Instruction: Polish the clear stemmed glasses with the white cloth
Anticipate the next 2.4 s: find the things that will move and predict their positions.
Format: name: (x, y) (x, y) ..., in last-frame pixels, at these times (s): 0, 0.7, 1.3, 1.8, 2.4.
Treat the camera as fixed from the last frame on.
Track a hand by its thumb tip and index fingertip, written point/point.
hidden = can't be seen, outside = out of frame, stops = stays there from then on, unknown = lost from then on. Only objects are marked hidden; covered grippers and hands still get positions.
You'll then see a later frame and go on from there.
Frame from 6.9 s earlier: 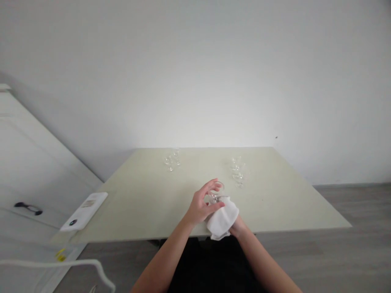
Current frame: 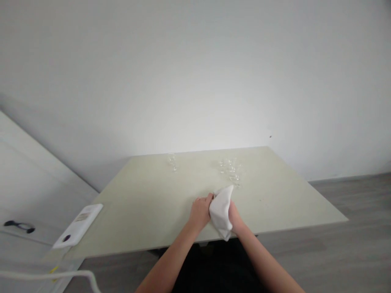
white cloth: hidden (217, 215) (223, 219) (225, 222) (232, 198)
clear stemmed glass: hidden (206, 202) (208, 205) (209, 207) (207, 188)
left hand: (210, 204)/(213, 199) (208, 200)/(211, 196) (208, 203)/(212, 202) (208, 204)/(212, 204) (209, 191)/(206, 186)

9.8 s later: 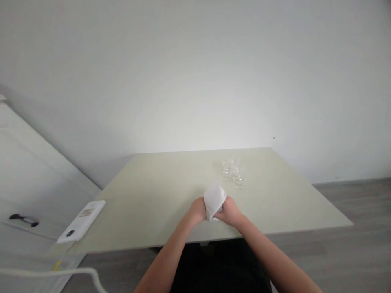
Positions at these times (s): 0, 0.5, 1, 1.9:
left hand: (214, 210)/(213, 208) (214, 208)/(215, 206) (215, 206)/(216, 199) (216, 210)/(215, 203)
right hand: (212, 213)/(211, 206) (214, 210)/(213, 203) (217, 206)/(216, 200) (216, 213)/(215, 208)

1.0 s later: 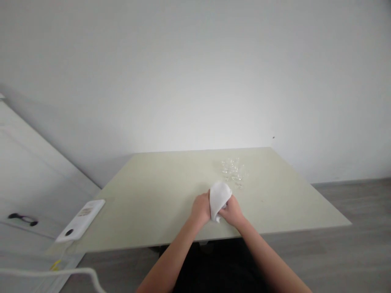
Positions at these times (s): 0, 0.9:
right hand: (216, 205)/(215, 198) (216, 211)/(215, 206)

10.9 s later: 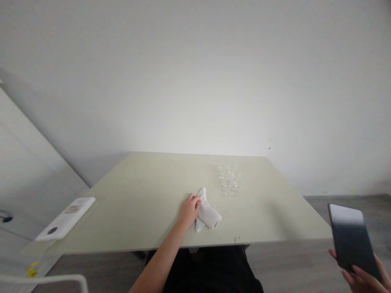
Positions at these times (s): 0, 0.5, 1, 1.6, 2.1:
black smartphone: hidden (324, 226) (333, 209) (323, 210) (323, 209)

